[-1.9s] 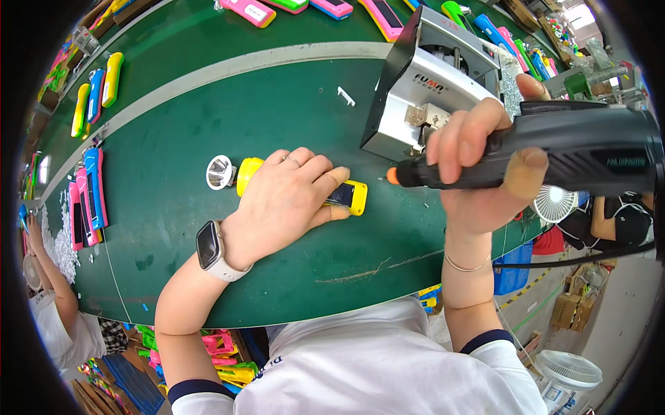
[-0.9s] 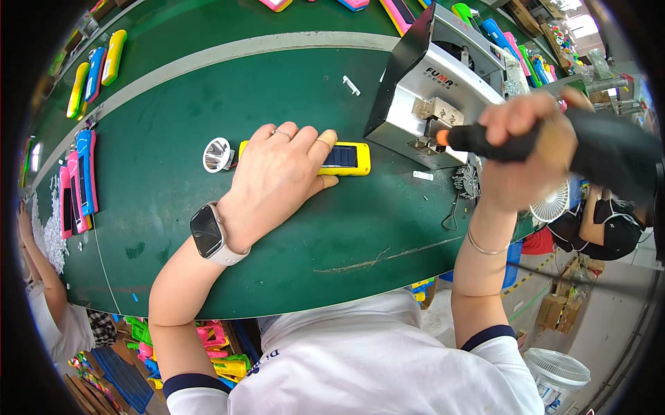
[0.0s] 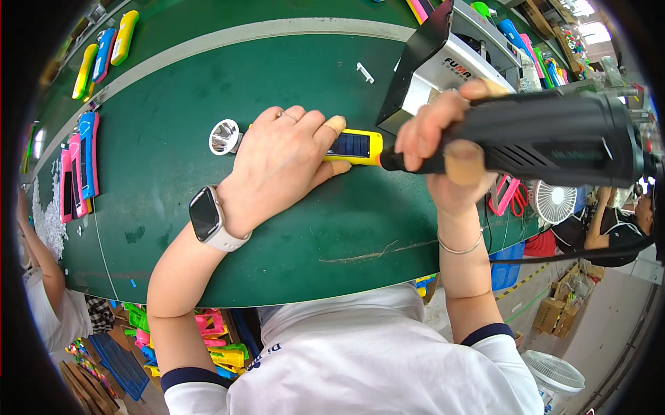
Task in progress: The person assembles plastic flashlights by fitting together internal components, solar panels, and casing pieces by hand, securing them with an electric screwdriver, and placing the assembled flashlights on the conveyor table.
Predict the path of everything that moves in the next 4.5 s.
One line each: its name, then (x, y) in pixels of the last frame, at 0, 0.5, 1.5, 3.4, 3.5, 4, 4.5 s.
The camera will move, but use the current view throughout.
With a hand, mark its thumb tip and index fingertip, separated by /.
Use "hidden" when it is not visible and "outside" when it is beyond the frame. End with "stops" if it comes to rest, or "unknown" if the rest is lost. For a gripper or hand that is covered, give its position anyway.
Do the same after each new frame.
black electric screwdriver: (525, 140) (582, 161) (582, 161) (611, 168) (618, 175) (568, 120) (525, 161)
yellow and blue flashlight: (315, 144) (317, 194) (314, 191) outside stops
green and yellow flashlight: (125, 37) (125, 37) (125, 37) (202, 28) (289, 139) (322, 167) (318, 166)
left hand: (331, 169)/(337, 126) (311, 216)/(312, 178) (311, 210)/(309, 179) (208, 47)/(190, 15) (318, 167)/(331, 119) (354, 196)/(366, 159) (355, 192)/(365, 158)
right hand: (476, 158)/(469, 75) (372, 222)/(388, 180) (342, 206)/(349, 181) (616, 151)/(621, 136) (631, 175)/(624, 126) (596, 113)/(560, 57) (497, 158)/(476, 91)

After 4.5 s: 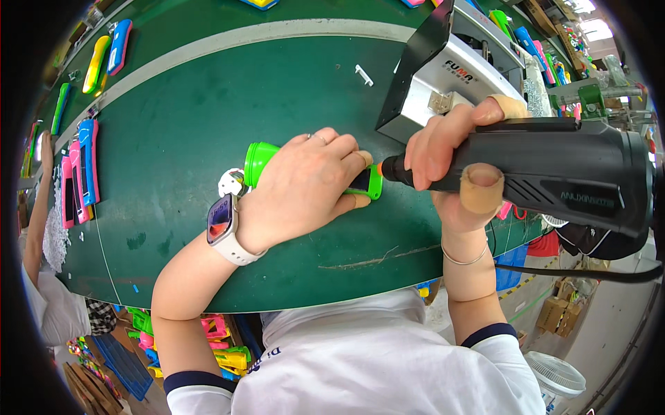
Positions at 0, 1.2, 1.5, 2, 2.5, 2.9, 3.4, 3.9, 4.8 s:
black electric screwdriver: (525, 168) (526, 159) (524, 153) (541, 183) (548, 179) (551, 188) (576, 199) (574, 101) (572, 205)
green and yellow flashlight: (314, 173) (316, 151) (310, 157) (311, 179) (316, 130) (278, 46) outside stops
blue flashlight body with reflector: (118, 47) (118, 47) (118, 47) (118, 47) (118, 47) (118, 47) (125, 33) (306, 179) (310, 170)
pink flashlight casing half: (125, 51) (125, 51) (125, 51) (125, 51) (125, 51) (125, 51) (118, 37) (309, 175) (310, 166)
left hand: (353, 197)/(363, 162) (330, 171)/(336, 128) (324, 178)/(332, 133) (300, 188)/(302, 150) (309, 151)/(302, 117) (256, 56)/(258, 22) (154, 34)/(125, 25) (353, 200)/(359, 154) (339, 190)/(352, 149)
right hand: (495, 167)/(473, 94) (519, 157)/(493, 81) (531, 189)/(500, 89) (574, 201)/(552, 114) (565, 193)/(548, 116) (556, 198)/(542, 127) (592, 236)/(572, 127) (609, 104)/(561, 46) (591, 272)/(593, 131)

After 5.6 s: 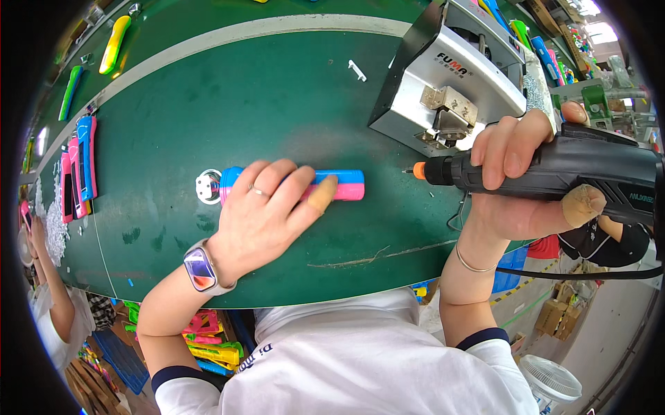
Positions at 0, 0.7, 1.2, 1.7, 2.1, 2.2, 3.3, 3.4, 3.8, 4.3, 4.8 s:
black electric screwdriver: (551, 171) (557, 158) hidden hidden hidden hidden hidden hidden hidden hidden hidden
blue flashlight body with reflector: (294, 179) (288, 162) (286, 147) (286, 147) (291, 172) (285, 196) (314, 240) (324, 208) (318, 165) (303, 130) (316, 146)
pink flashlight casing half: (296, 192) (290, 155) (273, 151) (273, 151) (290, 167) (280, 194) (316, 237) (330, 197) (327, 148) (287, 166) (304, 172)
black solar panel: (331, 163) (321, 160) (321, 160) (321, 160) (321, 160) (313, 187) hidden hidden (354, 153) (319, 166) (324, 174)
left hand: (308, 208)/(333, 182) (310, 181)/(326, 141) (417, 159)/(400, 149) (433, 122)/(443, 83) (263, 198)/(250, 151) (271, 184)/(256, 139) (320, 234)/(320, 213) (317, 191)/(324, 171) (289, 142)/(298, 115) (312, 171)/(329, 177) (326, 187)/(333, 186)
right hand: (608, 223)/(566, 94) (601, 214)/(562, 86) (601, 209)/(558, 179) unknown

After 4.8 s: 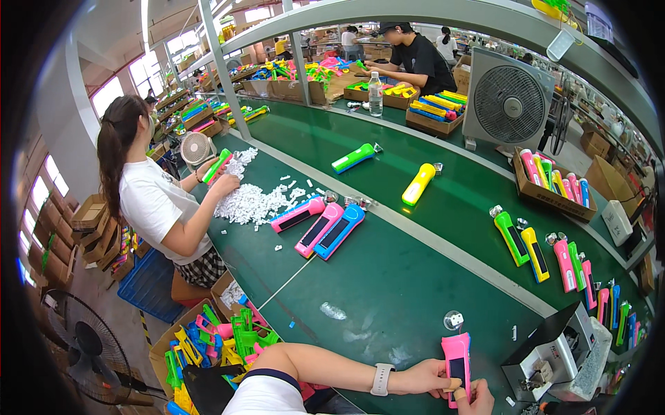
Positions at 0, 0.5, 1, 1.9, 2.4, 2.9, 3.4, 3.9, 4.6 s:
blue flashlight body with reflector: (465, 358) (456, 364) (450, 354) (456, 365) (460, 372) stops
pink flashlight casing half: (457, 368) (460, 369) (464, 369) (478, 367) (479, 325) (486, 347) outside outside hidden
yellow and green flashlight: (419, 184) (419, 184) (419, 184) (419, 184) (419, 184) (419, 184) (430, 182) (408, 162) (370, 251)
left hand: (457, 382)/(457, 383) (456, 387)/(460, 383) (450, 393)/(457, 388) (490, 320)/(505, 321) (478, 276)/(492, 279) (495, 315)/(508, 308) (430, 192)/(422, 176) (404, 169)/(405, 154) (352, 262)/(370, 239)
right hand: (459, 390)/(464, 394) (461, 391)/(468, 389) (467, 389)/(469, 376) (484, 374)/(459, 384) (506, 369)/(484, 353) (497, 376)/(481, 360) outside outside outside

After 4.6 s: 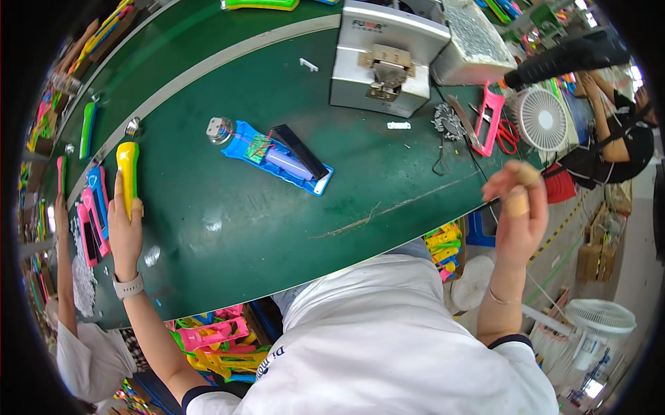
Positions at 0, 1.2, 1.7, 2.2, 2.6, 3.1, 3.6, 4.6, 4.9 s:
black electric screwdriver: (566, 58) (517, 65) (470, 46) (438, 96) (437, 107) (437, 104) (431, 108) (556, 113) (558, 90)
black solar panel: (300, 151) (289, 208) hidden hidden hidden hidden hidden hidden (276, 196)
left hand: (132, 203)/(118, 173) (285, 203)/(309, 164) (303, 189)/(333, 171) (304, 189)/(334, 172) (306, 189)/(334, 172) (308, 188)/(335, 172) (310, 184)/(335, 170) (363, 98)/(354, 88) outside
right hand: (502, 192)/(495, 169) (621, 117)/outside (613, 61)/outside (563, 124)/outside (557, 130)/outside (551, 153)/(388, 13) (529, 181)/(371, 66) (634, 174)/(574, 35) (614, 118)/(549, 46)

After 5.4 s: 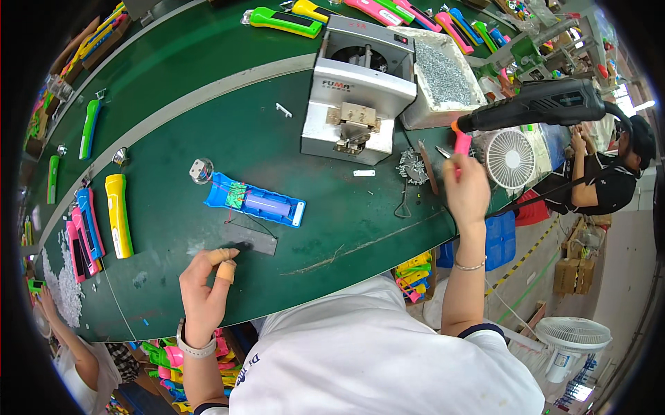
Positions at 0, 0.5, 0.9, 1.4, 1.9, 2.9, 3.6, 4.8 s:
pink flashlight casing half: (461, 148) (344, 238) (268, 225) (266, 211) (295, 177) (270, 176) (242, 217) (248, 214)
black solar panel: (250, 239) (250, 239) (253, 239) (255, 240) (258, 242) (270, 218) (255, 222) (261, 226)
left hand: (228, 265)/(232, 253) (305, 254)/(317, 227) (259, 237)/(271, 212) (248, 219)/(264, 207) (250, 257)/(256, 232) (258, 229)/(266, 217) (241, 226)/(252, 207) (249, 224)/(256, 211)
right hand: (452, 166)/(456, 159) (393, 267)/(389, 255) (332, 224)/(311, 213) (300, 236)/(297, 203) (332, 192)/(300, 200) (288, 223)/(285, 188) (275, 232)/(284, 223) (271, 230)/(281, 225)

